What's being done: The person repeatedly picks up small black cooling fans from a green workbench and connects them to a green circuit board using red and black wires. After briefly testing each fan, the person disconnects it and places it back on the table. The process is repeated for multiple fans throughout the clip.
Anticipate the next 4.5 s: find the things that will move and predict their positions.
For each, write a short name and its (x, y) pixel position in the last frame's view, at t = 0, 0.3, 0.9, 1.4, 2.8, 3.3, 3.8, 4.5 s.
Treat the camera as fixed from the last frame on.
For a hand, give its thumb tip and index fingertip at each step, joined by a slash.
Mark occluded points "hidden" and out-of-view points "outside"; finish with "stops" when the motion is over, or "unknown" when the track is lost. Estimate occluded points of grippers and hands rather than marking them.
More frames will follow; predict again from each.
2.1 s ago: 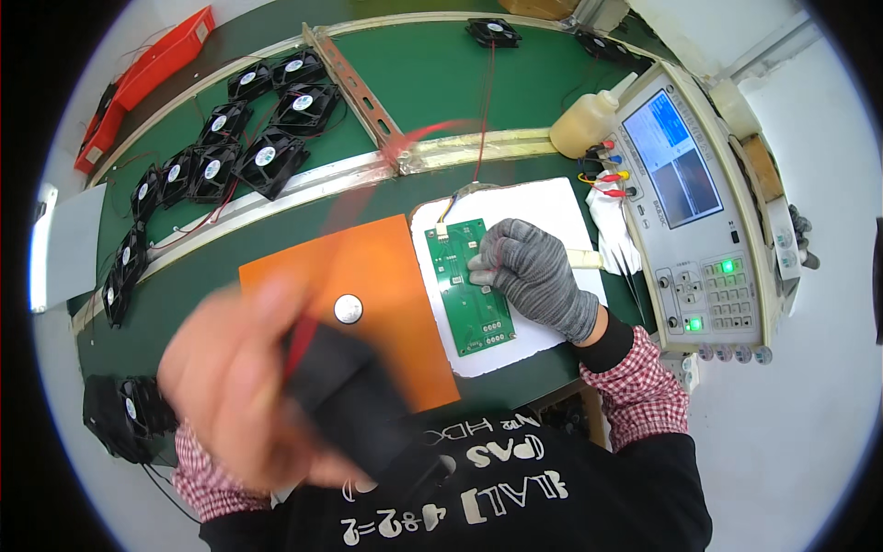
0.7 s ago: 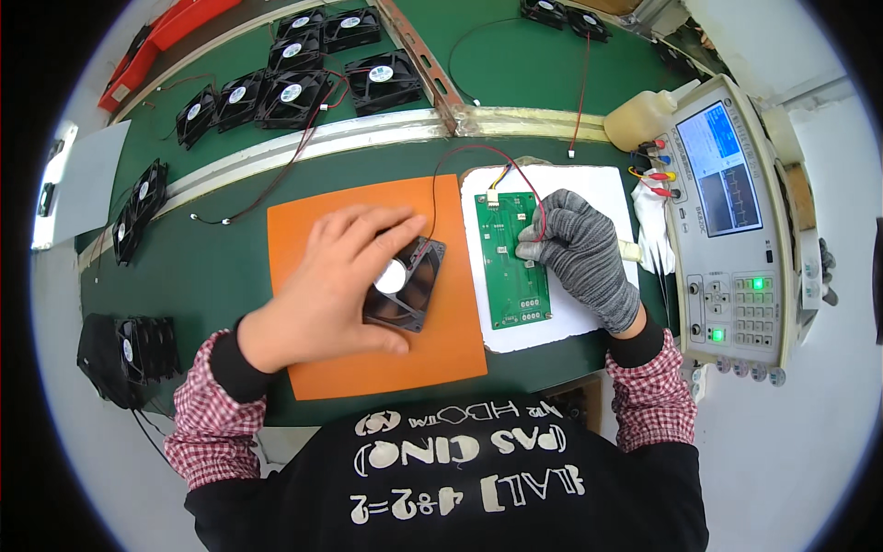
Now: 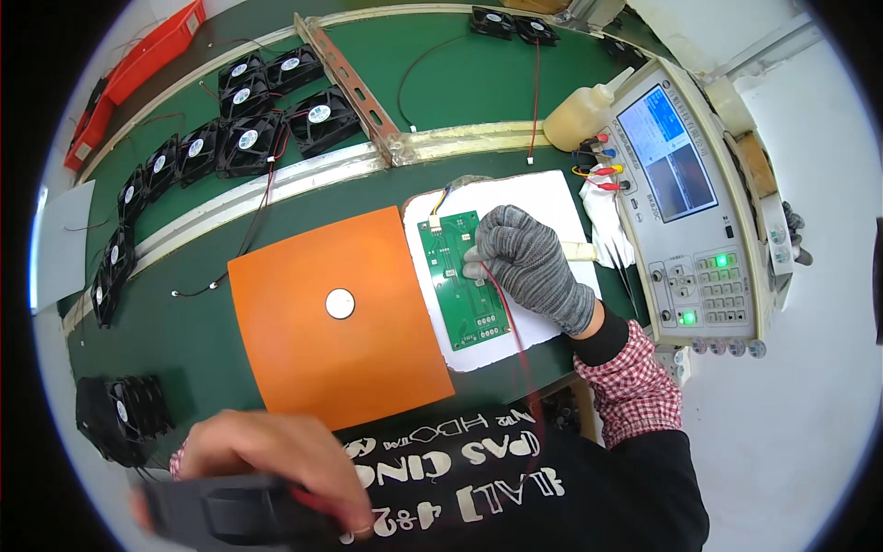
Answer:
small black cooling fan: (241, 513) (345, 275) (525, 29) stops
small black cooling fan: (323, 121) (323, 121) (495, 340) (348, 303) (380, 513) (345, 429) (476, 27) (476, 27)
small black cooling fan: (251, 144) (251, 144) (251, 144) (251, 144) (251, 144) (251, 144) (378, 126) (346, 317)
left hand: (202, 473)/(290, 450) (408, 326)/(298, 122) (455, 395)/(498, 381) (321, 321)/(363, 299) (350, 523)/(351, 461) (330, 369)/(243, 315) (377, 182)/(363, 101) (334, 301)/(320, 256)
right hand: (466, 275)/(480, 260) (482, 261)/(485, 253) (474, 310)/(457, 268) (478, 261)/(477, 248) (471, 270)/(482, 259) (469, 269)/(474, 259) (475, 303)/(489, 190) (477, 263)/(480, 247)

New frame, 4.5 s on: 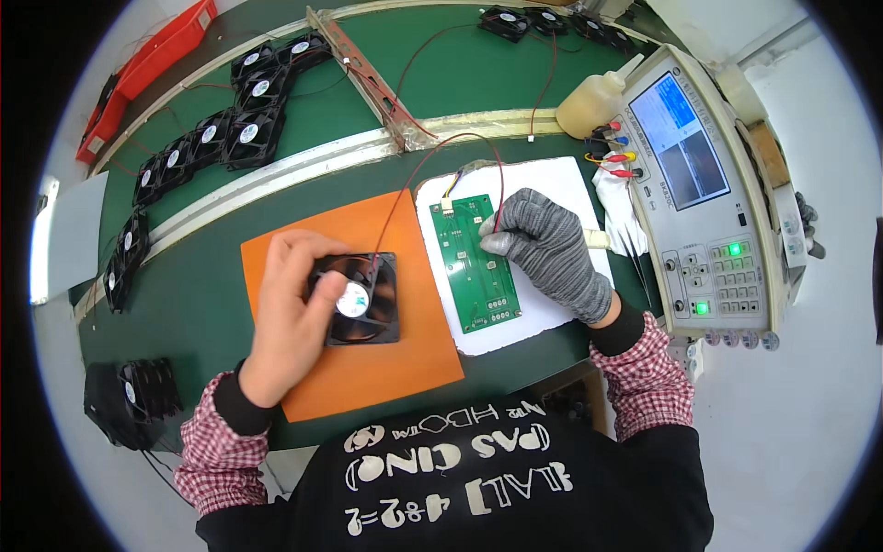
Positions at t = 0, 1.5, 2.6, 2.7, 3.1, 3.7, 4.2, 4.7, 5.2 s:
small black cooling fan: (356, 298) (582, 49) stops
small black cooling fan: (254, 137) (392, 184) (372, 298) (371, 302) (284, 443) (550, 14) stops
small black cooling fan: (211, 137) (211, 137) (211, 137) (211, 137) (211, 137) (308, 120) (207, 178) (367, 291) (389, 340)
left hand: (344, 283)/(332, 239) (369, 244)/(362, 238) (397, 354)/(373, 241) (387, 345)/(371, 257) (321, 526)/(282, 362) (309, 160)/(302, 154) (227, 243)/(221, 234) (400, 346)/(373, 241) (375, 372)/(328, 305)
right hand: (489, 248)/(492, 232) (498, 254)/(488, 213) (501, 252)/(480, 245) (499, 254)/(478, 247) (493, 249)/(483, 240) (504, 243)/(508, 202) (519, 229)/(510, 217) (496, 248)/(481, 240) (496, 262)/(476, 255)

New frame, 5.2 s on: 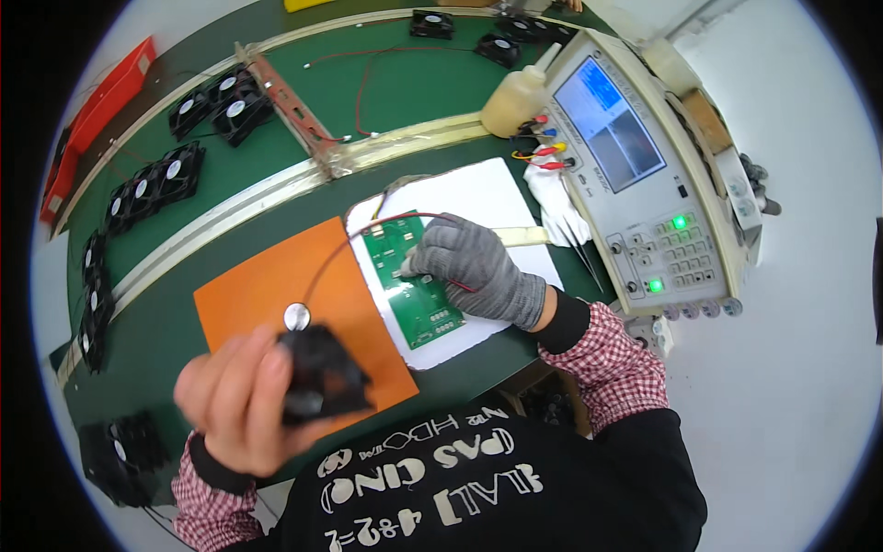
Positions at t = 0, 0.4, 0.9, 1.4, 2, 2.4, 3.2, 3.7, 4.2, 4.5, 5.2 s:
small black cooling fan: (317, 375) (223, 479) (301, 340) (364, 24) stops
small black cooling fan: (241, 116) (241, 116) (241, 116) (255, 131) (200, 270) (317, 320) (238, 388) (391, 29) stops
small black cooling fan: (179, 172) (179, 172) (179, 172) (179, 172) (179, 172) (179, 172) (179, 172) (311, 173) (195, 251) (311, 323) (210, 482)
left hand: (328, 404)/(264, 349) (241, 493)/(325, 500) (342, 396)/(235, 300) (256, 159)/(250, 152) (218, 331)/(215, 322) (344, 373)/(302, 276) (288, 380)/(171, 259) (305, 230)/(300, 222) (213, 315)/(212, 301) (333, 366)/(305, 291) (268, 506)/(337, 473)
right hand: (434, 276)/(410, 273) (422, 272)/(408, 263) (426, 267)/(412, 261) (430, 270)/(422, 237) (431, 255)/(423, 244) (424, 269)/(412, 262) (416, 277)/(413, 262) (426, 266)/(419, 224) (437, 252)/(429, 243) (419, 271)/(422, 259) (416, 278)/(422, 263)

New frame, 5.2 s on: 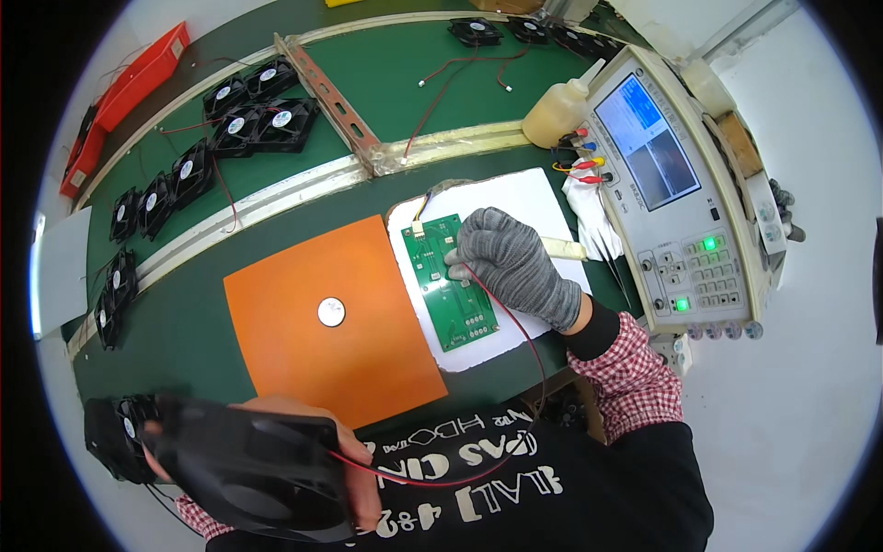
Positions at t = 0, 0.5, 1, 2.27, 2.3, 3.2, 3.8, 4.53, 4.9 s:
small black cooling fan: (255, 466) (401, 62) (518, 30) stops
small black cooling fan: (283, 124) (358, 268) (415, 354) (270, 448) (267, 451) (443, 35) stops
small black cooling fan: (237, 130) (237, 130) (237, 130) (237, 130) (237, 130) (359, 123) (284, 279) (290, 508) (253, 481)
left hand: (301, 491)/(372, 462) (370, 130)/(344, 61) (345, 377)/(349, 377) (258, 476)/(338, 497) (265, 476)/(340, 496) (330, 155)/(336, 86) (242, 250)/(253, 239) (268, 520)/(290, 497) (248, 448)/(297, 407)
right hand: (455, 278)/(461, 263) (462, 266)/(467, 252) (462, 296)/(440, 266) (456, 271)/(451, 263) (455, 271)/(451, 263) (467, 282)/(464, 226) (467, 290)/(453, 270) (456, 273)/(453, 262) (456, 276)/(457, 264)

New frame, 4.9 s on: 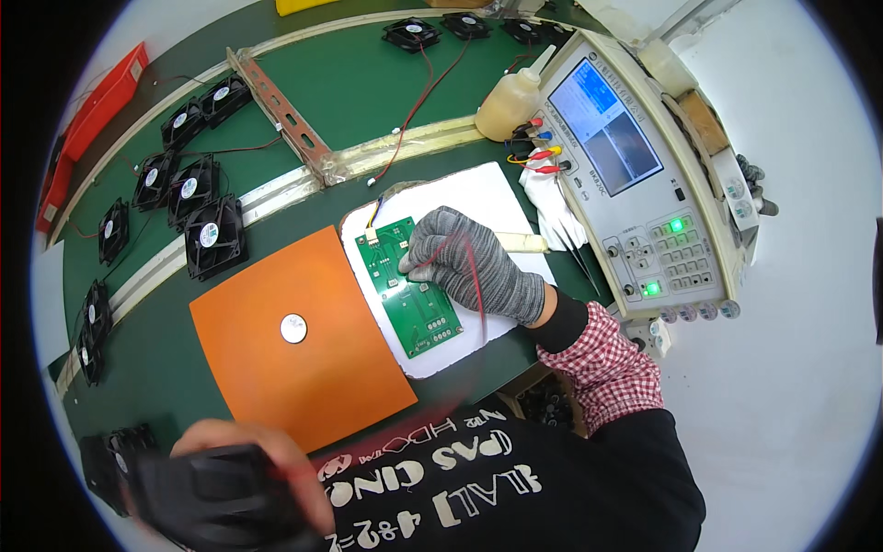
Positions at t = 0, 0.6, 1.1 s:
small black cooling fan: (228, 500) (361, 67) (361, 67)
small black cooling fan: (215, 236) (233, 213) (315, 343)
left hand: (220, 469)/(260, 426) (248, 221)/(224, 204) (254, 373)/(252, 388)
right hand: (415, 279)/(415, 267) (425, 266)/(428, 241) (422, 331)/(391, 302)

